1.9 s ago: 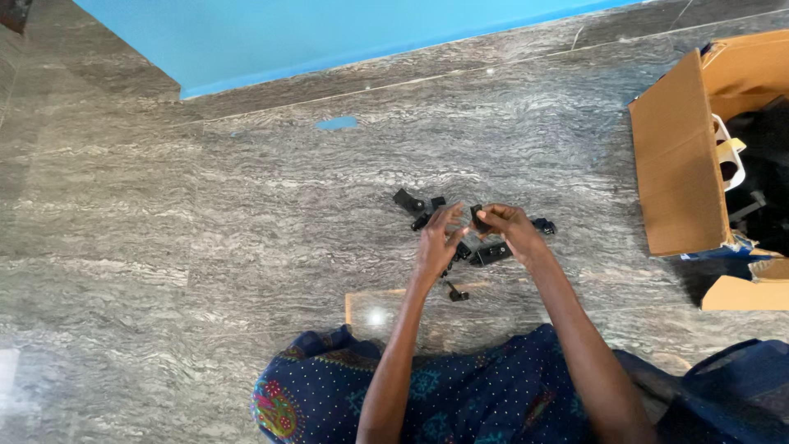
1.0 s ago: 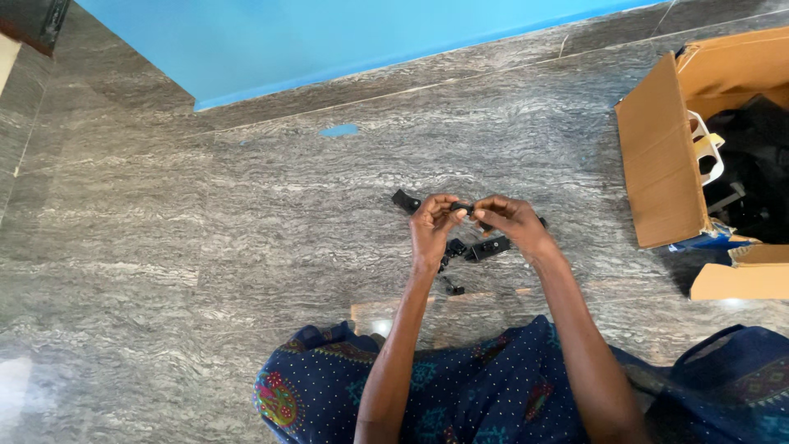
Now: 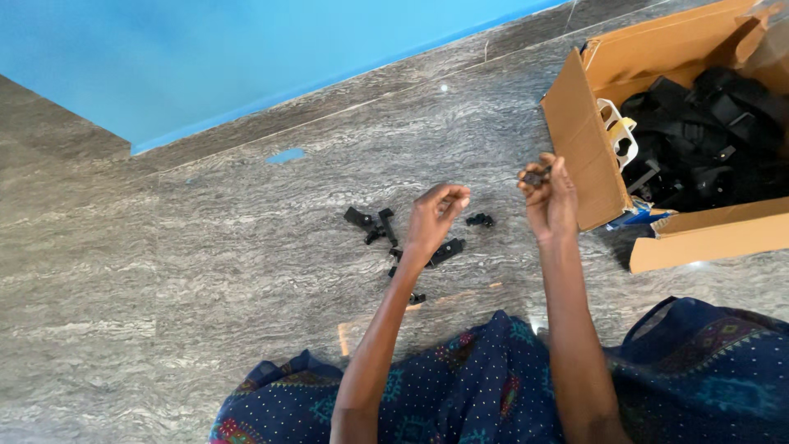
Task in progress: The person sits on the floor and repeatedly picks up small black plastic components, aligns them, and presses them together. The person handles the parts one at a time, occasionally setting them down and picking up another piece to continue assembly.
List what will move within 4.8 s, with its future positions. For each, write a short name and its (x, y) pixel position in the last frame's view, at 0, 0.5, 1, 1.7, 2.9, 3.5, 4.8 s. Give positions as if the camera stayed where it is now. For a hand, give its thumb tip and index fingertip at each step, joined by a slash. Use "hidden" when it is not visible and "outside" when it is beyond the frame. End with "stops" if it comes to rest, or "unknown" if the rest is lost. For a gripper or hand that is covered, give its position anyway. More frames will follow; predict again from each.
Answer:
black thumb screw: (535, 178) (476, 207) (453, 210) (430, 211) (430, 220) (429, 232) (429, 217)
black plastic swivel mount: (480, 221) (480, 221) (480, 221) (479, 216) (458, 213) (471, 209) (457, 211)
left hand: (465, 202)/(466, 192) (461, 224)/(455, 205) (447, 222)/(442, 207) (433, 216)/(426, 205) (429, 226)/(429, 205) (424, 218)/(439, 207) (439, 230)/(435, 207)
right hand: (563, 161)/(544, 161) (490, 186)/(477, 200) (471, 203)/(462, 197) (480, 218)/(479, 200) (456, 222)/(455, 201) (475, 209)/(481, 186) (478, 217)/(472, 193)

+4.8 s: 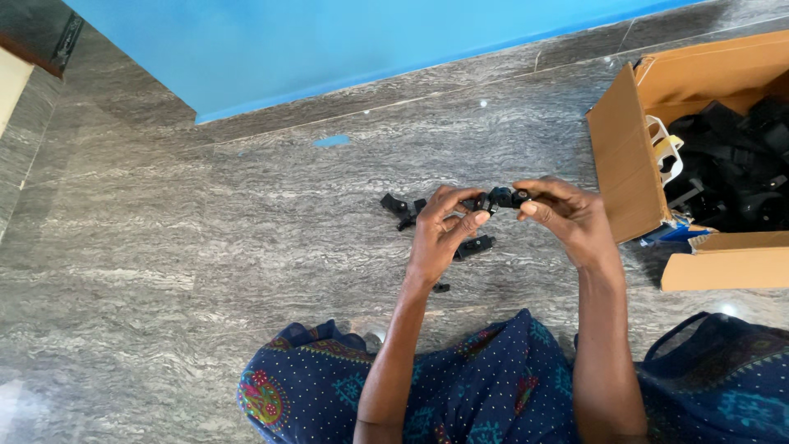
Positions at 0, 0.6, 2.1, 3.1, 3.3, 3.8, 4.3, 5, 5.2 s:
black thumb screw: (478, 202) (474, 201) hidden (441, 279) stops
black plastic swivel mount: (508, 197) (506, 192) (490, 231) (512, 197) (510, 197) (506, 199) (512, 191) (501, 205) (499, 206)
black plastic pronged adapter: hidden hidden (460, 245) (479, 202) (476, 202) (479, 201) (484, 202) (482, 205) (478, 206)
left hand: (485, 216)/(483, 196) (486, 213)/(483, 191) (466, 253)/(460, 239) (476, 219)/(472, 193) (474, 220)/(470, 191) (475, 220)/(474, 189) (480, 222)/(478, 194) stops
right hand: (523, 209)/(520, 187) (520, 201)/(522, 180) (485, 233)/(485, 226) (507, 210)/(508, 188) (506, 211)/(507, 192) (506, 213)/(506, 199) (514, 203)/(517, 188) (498, 213)/(497, 190) (492, 217)/(490, 193)

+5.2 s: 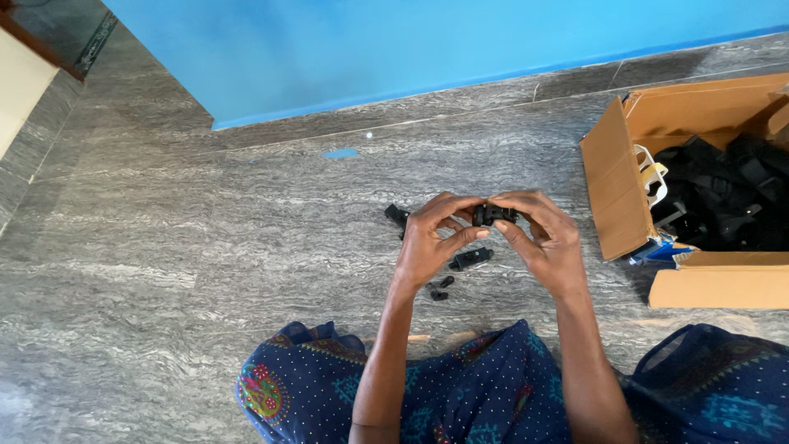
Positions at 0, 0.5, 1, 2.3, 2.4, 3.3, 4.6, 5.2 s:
black plastic swivel mount: (503, 215) (503, 214) (497, 221) (511, 203) (512, 202) (499, 212) stops
black plastic pronged adapter: (482, 216) (481, 214) (476, 222) (496, 203) (500, 200) (487, 211) (480, 213) (485, 217)
left hand: (487, 234)/(484, 201) (486, 234)/(486, 200) (486, 234)/(488, 212) (495, 238)/(490, 190) (501, 240)/(493, 191) (494, 224)/(495, 195) (496, 228)/(490, 197) (497, 234)/(493, 204)
right hand: (496, 226)/(496, 203) (501, 229)/(506, 204) (498, 237)/(499, 212) (517, 208)/(513, 194) (520, 203)/(516, 191) (509, 208)/(505, 195) (505, 220)/(500, 193) (504, 230)/(503, 203)

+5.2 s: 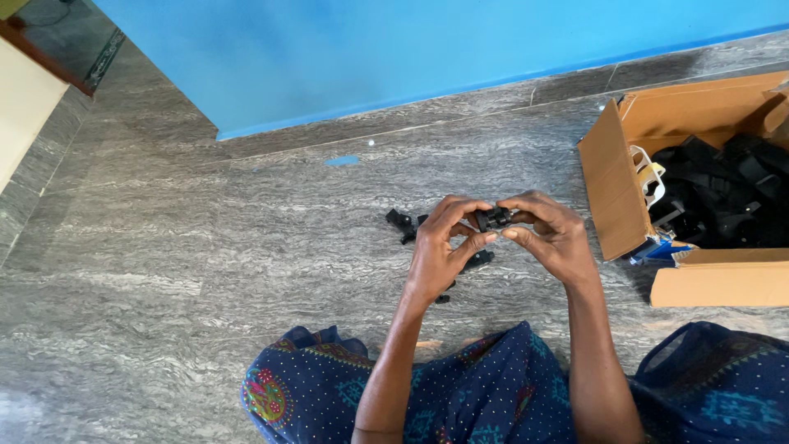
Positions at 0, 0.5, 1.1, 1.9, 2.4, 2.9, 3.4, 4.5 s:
black plastic swivel mount: (499, 217) (502, 215) (502, 217) (485, 208) (487, 206) (492, 211) (506, 235) (509, 268)
black plastic pronged adapter: (485, 220) (487, 219) (486, 220) (472, 207) (476, 206) (480, 210) (497, 237) (505, 270)
left hand: (496, 237)/(491, 207) (498, 234)/(493, 205) (493, 233)/(492, 206) (477, 220)/(469, 194) (475, 218)/(470, 192) (481, 224)/(478, 198) (473, 249)/(465, 227) (447, 272)/(451, 263)
right hand: (503, 232)/(502, 205) (503, 225)/(501, 204) (502, 222)/(497, 205) (485, 222)/(483, 196) (493, 220)/(488, 206) (486, 226)/(482, 214) (505, 246)/(511, 237) (505, 263)/(513, 251)

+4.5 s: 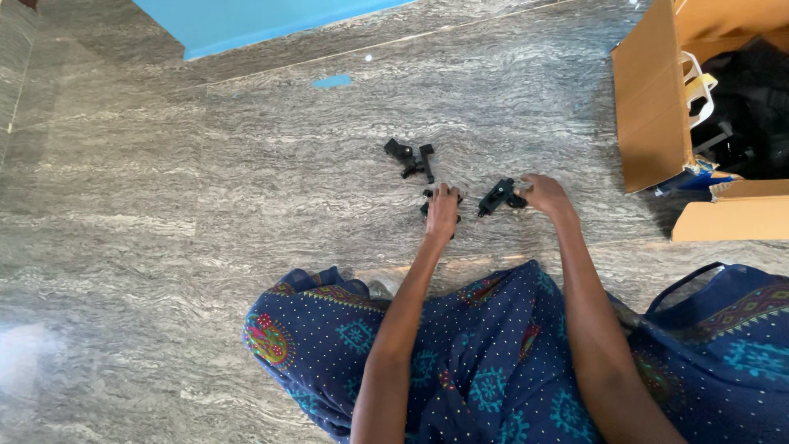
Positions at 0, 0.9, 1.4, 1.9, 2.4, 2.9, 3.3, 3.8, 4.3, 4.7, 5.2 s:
black plastic round mount joint: (454, 199) (493, 143) (497, 140) (507, 145) (514, 138) (509, 144) (508, 146) (508, 144) (507, 151) (504, 157) (509, 177)
left hand: (451, 204)/(455, 194) (493, 159)/(486, 126) (495, 153)/(491, 118) (504, 161)/(500, 132) (497, 157)/(492, 131) (497, 160)/(494, 134) (499, 162)/(499, 135) (503, 165)/(499, 132) (502, 168)/(498, 137) (489, 156)/(488, 132) (495, 178)/(495, 156)
right hand: (514, 191)/(524, 178) (505, 152)/(497, 131) (510, 155)/(508, 130) (513, 158)/(510, 135) (525, 146)/(525, 123) (521, 156)/(519, 133) (514, 160)/(513, 135) (515, 158)/(516, 134) (515, 164)/(516, 142) (523, 150)/(511, 138) (529, 172)/(522, 151)

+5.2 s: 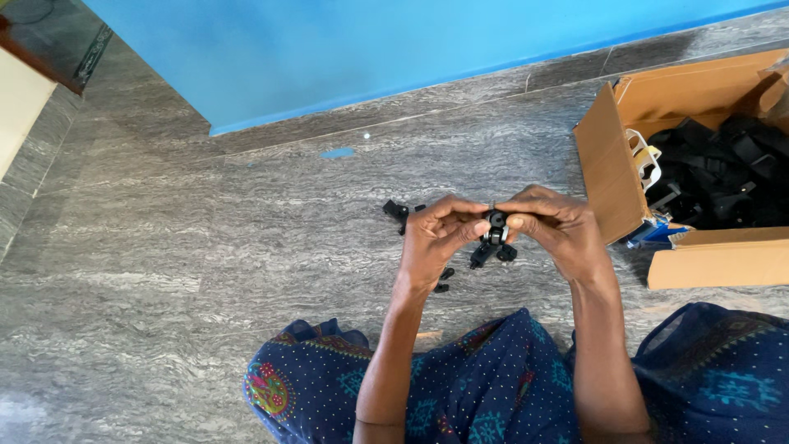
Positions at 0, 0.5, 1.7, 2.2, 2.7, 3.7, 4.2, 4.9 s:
black plastic round mount joint: (494, 227) (491, 220) (492, 218) (491, 226) (490, 221) (493, 197) (496, 201) (474, 208)
left hand: (483, 227)/(482, 210) (479, 226)/(475, 205) (479, 221)/(480, 199) (481, 229)/(481, 212) (476, 225)/(479, 207) (494, 234)/(493, 214) (486, 224)/(478, 188) (464, 213)/(454, 186)
right hand: (510, 222)/(503, 206) (502, 227)/(500, 198) (504, 224)/(499, 203) (504, 232)/(501, 211) (505, 225)/(500, 203) (507, 219)/(510, 184) (508, 221)/(511, 183) (475, 222)/(473, 200)

